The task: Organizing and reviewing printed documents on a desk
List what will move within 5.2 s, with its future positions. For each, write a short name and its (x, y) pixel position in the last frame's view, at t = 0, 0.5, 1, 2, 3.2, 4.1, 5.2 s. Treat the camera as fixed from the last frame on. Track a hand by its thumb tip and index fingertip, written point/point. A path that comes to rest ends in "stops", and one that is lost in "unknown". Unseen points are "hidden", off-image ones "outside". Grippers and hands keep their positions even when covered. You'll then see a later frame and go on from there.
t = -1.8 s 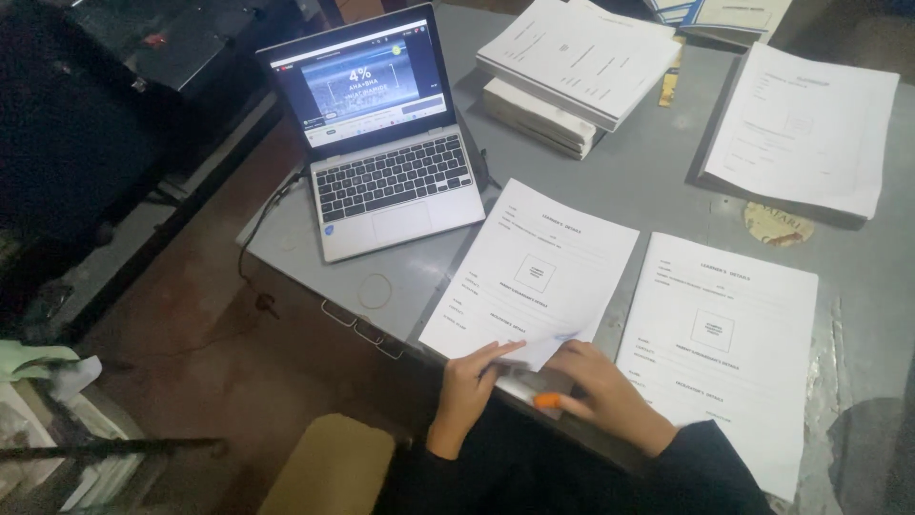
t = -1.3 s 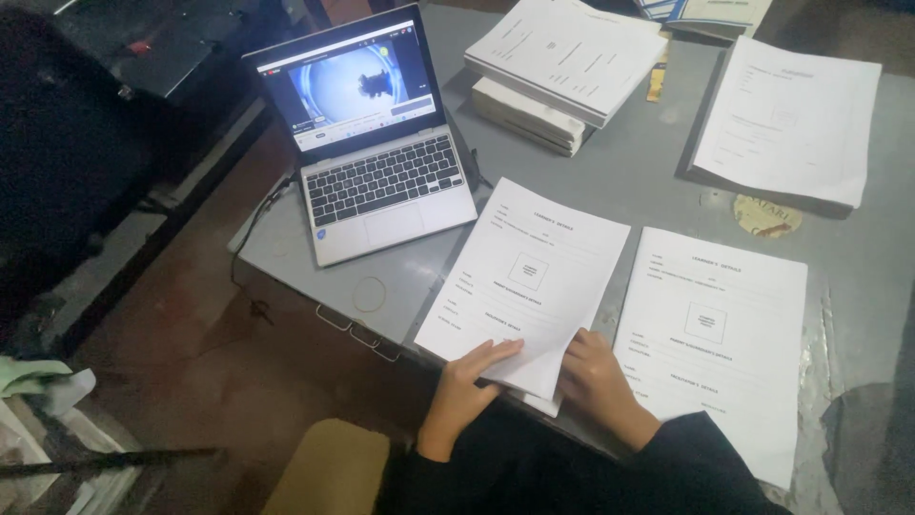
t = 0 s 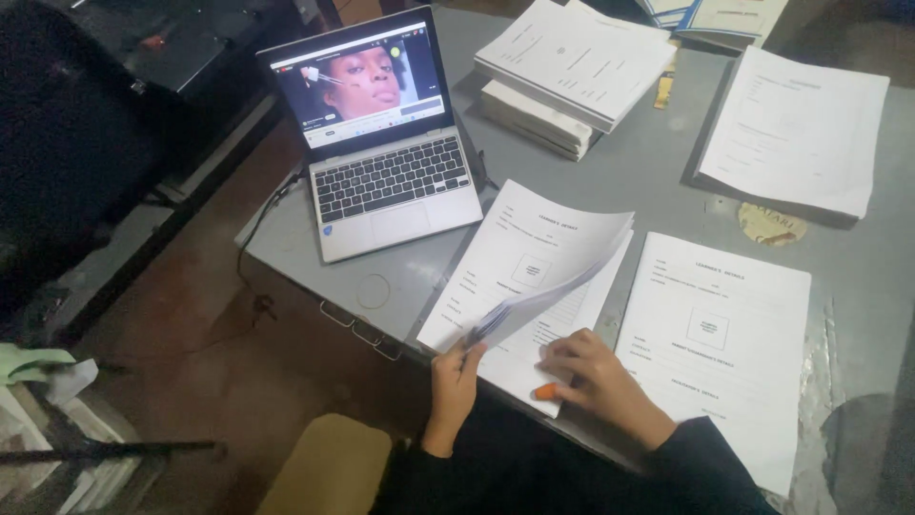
bunch of white printed forms: (543, 279) (531, 284) (529, 284) (529, 283) hidden (732, 342) (732, 342)
left hand: (482, 344)/(485, 347) (495, 357)/(502, 338) (501, 360)/(513, 338) (537, 384)/(545, 347) (442, 320)/(435, 289) (435, 331)/(429, 288) (437, 328)/(433, 285)
right hand: (547, 391)/(537, 365) (554, 368)/(560, 358) (533, 376)/(538, 358) (534, 388)/(577, 343) unknown

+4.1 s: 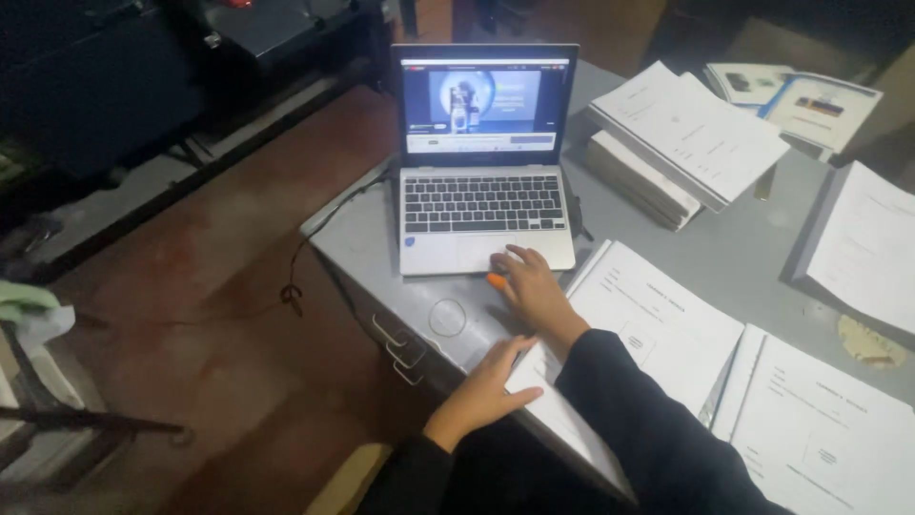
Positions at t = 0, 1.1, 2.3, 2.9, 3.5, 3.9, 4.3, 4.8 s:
left hand: (538, 394)/(533, 342) (542, 391)/(539, 340) (542, 399)/(537, 341) (530, 391)/(529, 366) (663, 472)/(672, 446) (659, 452)/(668, 440) (661, 446)/(675, 433) (658, 449)/(671, 432)
right hand: (492, 280)/(493, 262) (497, 271)/(505, 254) (790, 386)/(794, 355) outside (683, 488)/(674, 470) (693, 474)/(675, 464) stops

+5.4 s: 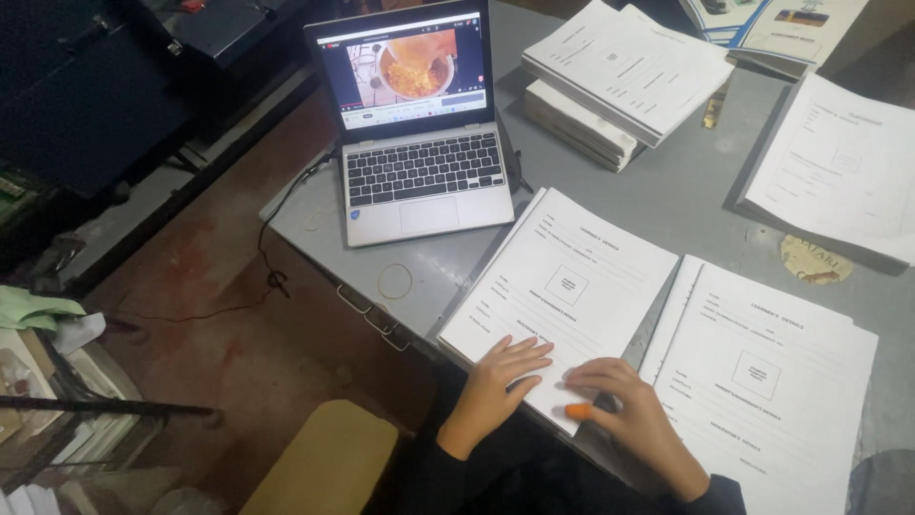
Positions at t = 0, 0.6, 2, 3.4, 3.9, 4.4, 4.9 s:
left hand: (542, 380)/(554, 361) (542, 378)/(560, 366) (516, 379)/(555, 357) (520, 382)/(556, 354) (543, 412)/(558, 363) (534, 380)/(558, 357) (541, 380)/(556, 356)
right hand: (566, 414)/(561, 385) (582, 389)/(568, 380) (592, 386)/(594, 373) (577, 388)/(576, 379) (572, 389)/(565, 376) (555, 407)/(556, 390) (556, 408)/(557, 387)

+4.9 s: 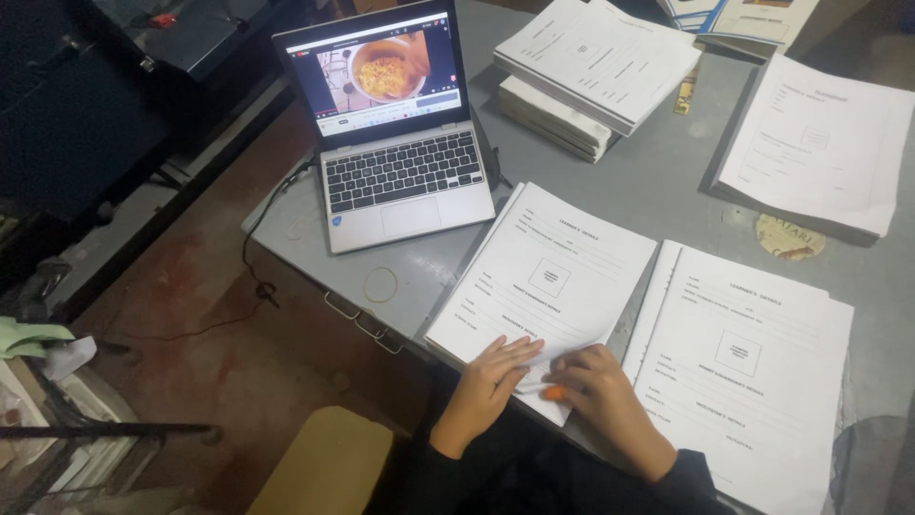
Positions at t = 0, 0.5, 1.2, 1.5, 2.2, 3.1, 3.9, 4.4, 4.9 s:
left hand: (528, 371)/(542, 347) (507, 370)/(539, 342) (504, 373)/(541, 345) (531, 383)/(545, 351) (505, 378)/(543, 348) (514, 368)/(539, 343) (519, 366)/(537, 339) (511, 385)/(541, 346) (538, 398)/(546, 353)
right hand: (546, 398)/(546, 378) (560, 398)/(558, 377) (565, 387)/(561, 378) (547, 394)/(565, 391) (551, 401)/(554, 383) (550, 400)/(556, 379) (553, 398)/(558, 376) (556, 372)/(559, 366) (557, 399)/(554, 371)

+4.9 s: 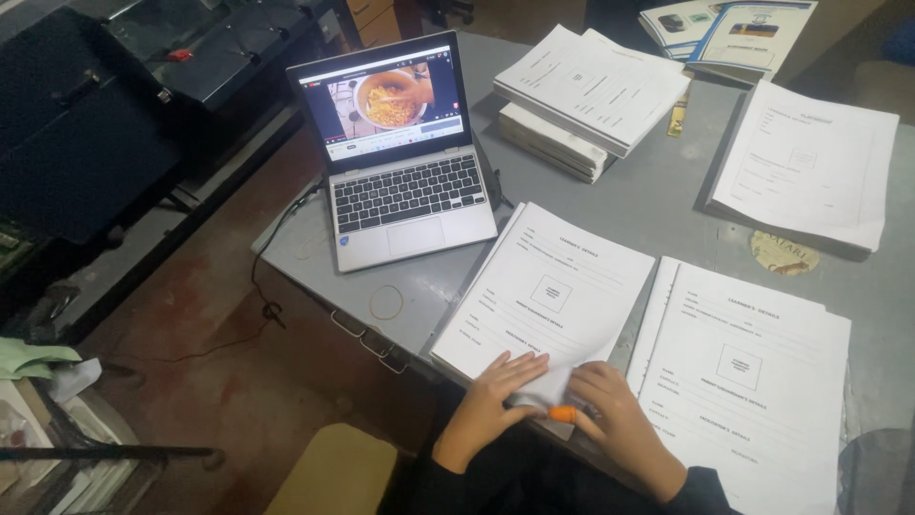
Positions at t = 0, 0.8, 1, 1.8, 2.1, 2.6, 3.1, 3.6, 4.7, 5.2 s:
left hand: (541, 410)/(548, 365) (522, 398)/(546, 361) (519, 385)/(545, 357) (518, 382)/(543, 355) (539, 409)/(547, 362) (532, 382)/(545, 359) (506, 395)/(545, 362) (513, 388)/(544, 360) (528, 378)/(540, 354) (510, 402)/(546, 363)
right hand: (560, 411)/(557, 383) (556, 386)/(560, 376) (561, 409)/(562, 392) (555, 412)/(564, 391) (564, 385)/(562, 384) (557, 417)/(563, 394) (564, 388)/(567, 383) (551, 410)/(564, 395) (569, 417)/(569, 398) (565, 384)/(564, 376)

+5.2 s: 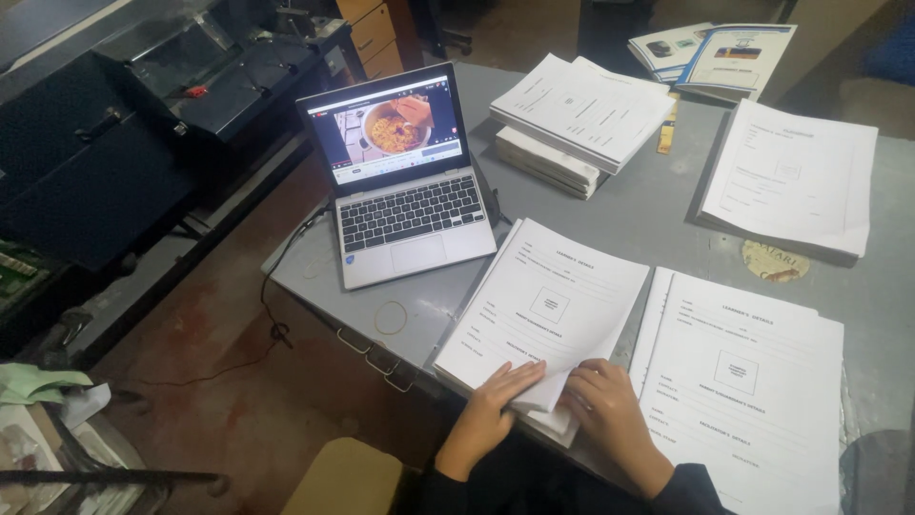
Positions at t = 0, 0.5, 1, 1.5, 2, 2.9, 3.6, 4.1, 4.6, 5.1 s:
left hand: (512, 411)/(545, 370) (532, 409)/(545, 372) (508, 394)/(539, 365) (514, 406)/(542, 367) (534, 407)/(546, 373) (529, 401)/(546, 372) (513, 396)/(542, 366) (509, 408)/(542, 366) (528, 390)/(543, 367) (514, 394)/(540, 364)
right hand: (565, 392)/(563, 384) (557, 413)/(561, 403) (561, 415)/(567, 397) (560, 393)/(565, 388) (556, 408)/(561, 403) (558, 415)/(564, 399) (576, 406)/(581, 388) (559, 396)/(560, 387) (550, 411)/(556, 396) (566, 415)/(571, 402)

